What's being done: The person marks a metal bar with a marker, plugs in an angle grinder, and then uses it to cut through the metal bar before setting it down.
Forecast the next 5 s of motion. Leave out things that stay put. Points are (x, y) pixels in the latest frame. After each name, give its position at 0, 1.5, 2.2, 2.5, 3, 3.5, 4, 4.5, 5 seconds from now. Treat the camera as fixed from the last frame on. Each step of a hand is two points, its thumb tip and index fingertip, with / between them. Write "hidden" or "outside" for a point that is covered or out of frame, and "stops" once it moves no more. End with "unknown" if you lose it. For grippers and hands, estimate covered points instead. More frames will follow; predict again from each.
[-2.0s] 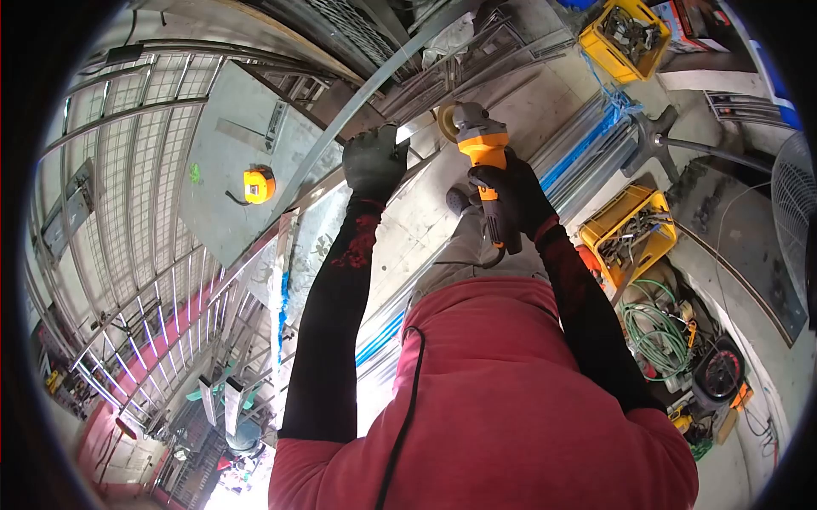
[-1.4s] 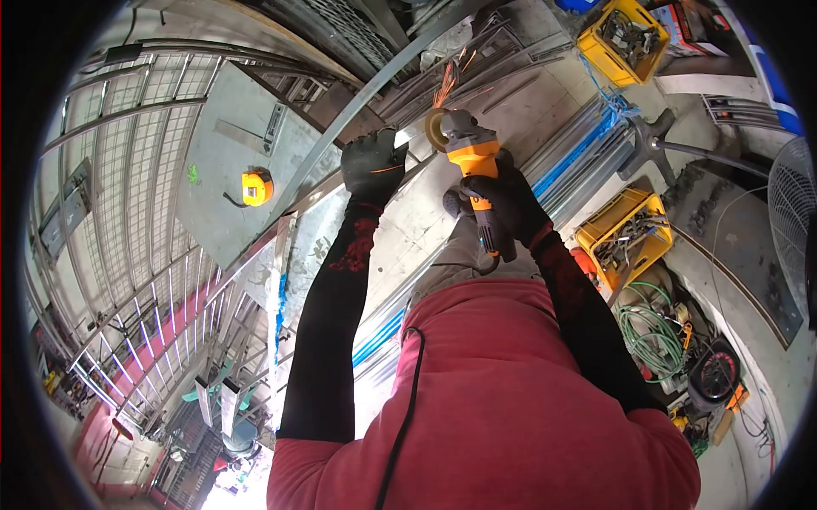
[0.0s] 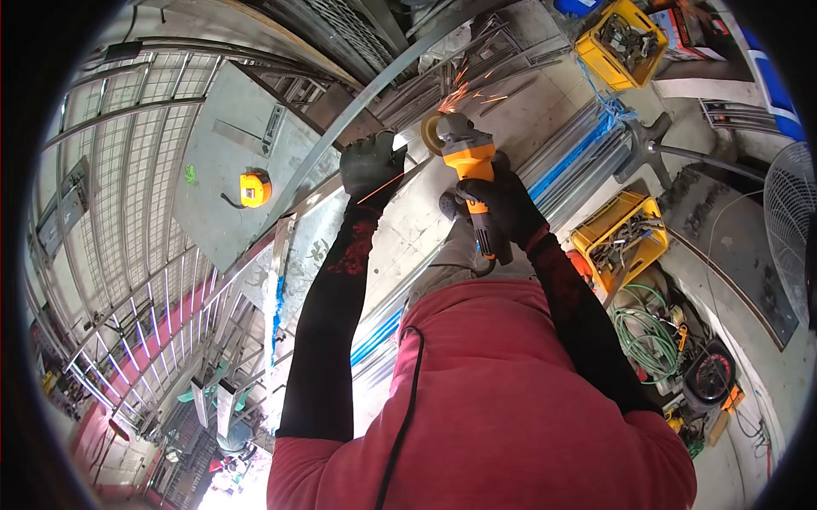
orange angle grinder: (472, 166) (484, 146) (486, 141) (484, 152) (498, 148) (493, 156) (471, 163) (476, 161) (489, 171)
right hand: (467, 184)/(463, 178) (479, 153)/(472, 154) (482, 147)/(472, 152) (480, 168)/(472, 169) (493, 161)/(483, 162) (486, 170)/(480, 170) (463, 183)/(460, 174) (467, 178)/(464, 177) (482, 188)/(478, 180)

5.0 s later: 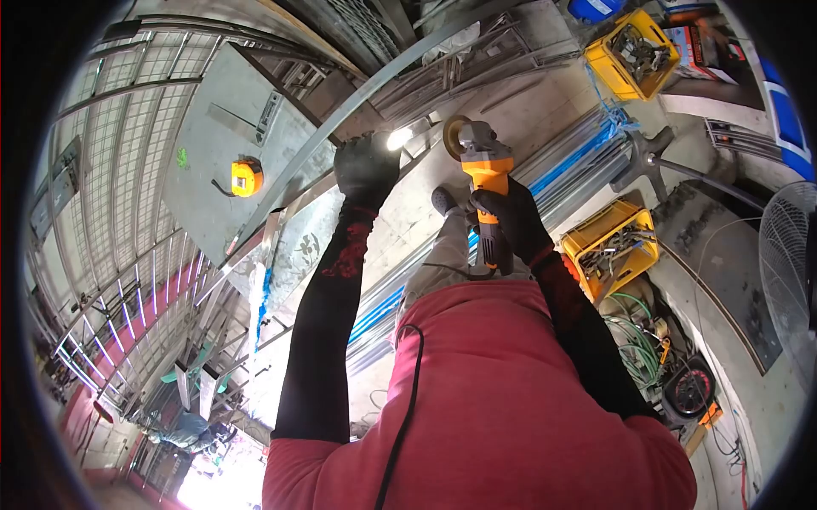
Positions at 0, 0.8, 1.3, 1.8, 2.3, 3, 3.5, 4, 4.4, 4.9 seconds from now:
orange angle grinder: (489, 178) (468, 182) (470, 184) (488, 178) (478, 178) (490, 166) (476, 151) (489, 180) (473, 181) (494, 175)
right hand: (480, 196)/(477, 187) (458, 203)/(457, 187) (462, 200)/(460, 190) (479, 194)/(476, 187) (472, 195)/(466, 189) (482, 181)/(478, 179) (471, 166)/(465, 168) (482, 199)/(479, 190) (468, 203)/(464, 186) (484, 193)/(486, 185)

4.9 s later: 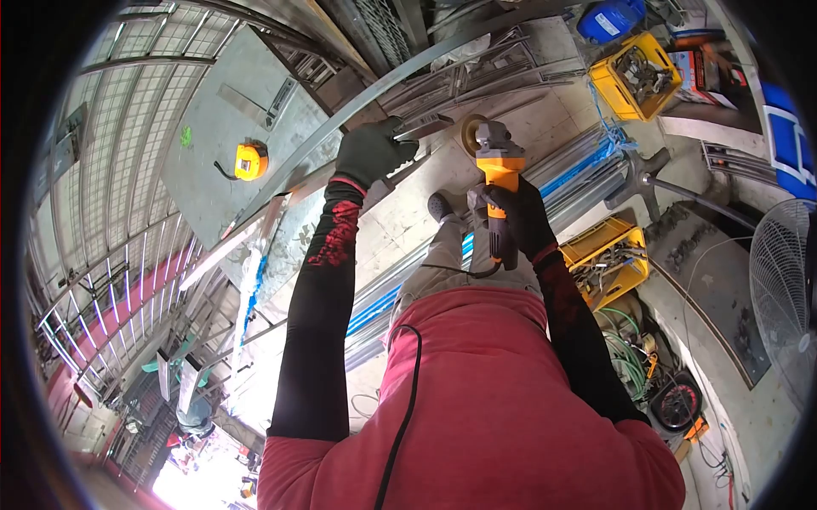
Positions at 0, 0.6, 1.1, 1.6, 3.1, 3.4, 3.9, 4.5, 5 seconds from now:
orange angle grinder: (500, 177) (505, 174) (499, 172) (493, 166) (482, 163) (472, 191) (501, 180) (489, 171) (487, 175)
left hand: (415, 145)/(399, 127) (418, 142)/(405, 118) (425, 132)/(407, 135) (423, 131)/(407, 131) (421, 119)/(416, 128) (419, 122)/(417, 127) (422, 119)/(412, 134) (416, 152)/(399, 137) (416, 150)/(400, 136)
right hand: (490, 194)/(491, 187) (500, 187)/(491, 182) (496, 186)/(485, 175) (487, 182)/(481, 178) (474, 178)/(472, 172) (461, 210)/(462, 195) (493, 195)/(489, 190) (485, 184)/(480, 179) (479, 193)/(477, 187)

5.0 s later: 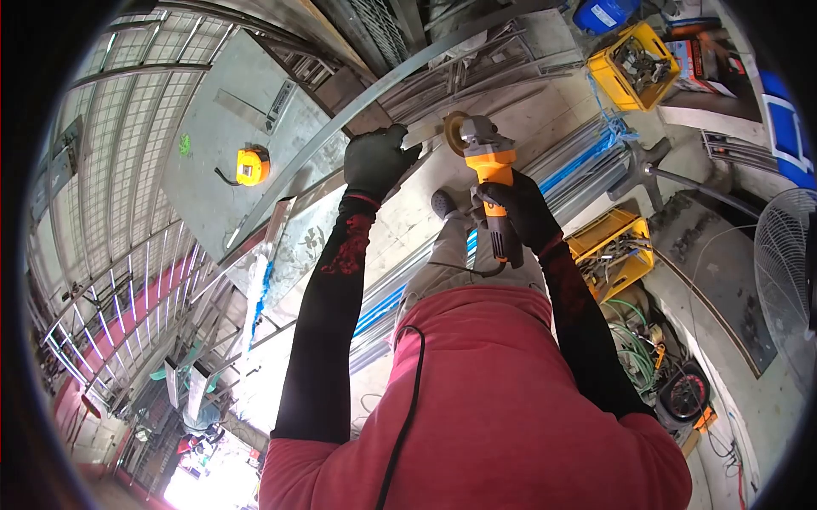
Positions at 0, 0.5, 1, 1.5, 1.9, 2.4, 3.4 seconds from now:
orange angle grinder: (493, 172) (491, 174) (489, 172) (528, 166) (532, 173) (538, 182) (359, 193)
left hand: (420, 149)/(403, 135) (420, 147)/(402, 136) (420, 148)/(403, 134) (406, 146)/(397, 133) (412, 151)/(399, 128) (469, 122)/(456, 103) (422, 268)/(428, 252)
right hand: (486, 190)/(483, 184) (486, 191)/(479, 186) (482, 191)/(477, 187) (523, 173)/(512, 171) (525, 186)/(515, 179) (530, 195)/(519, 190) (361, 221)/(355, 195)

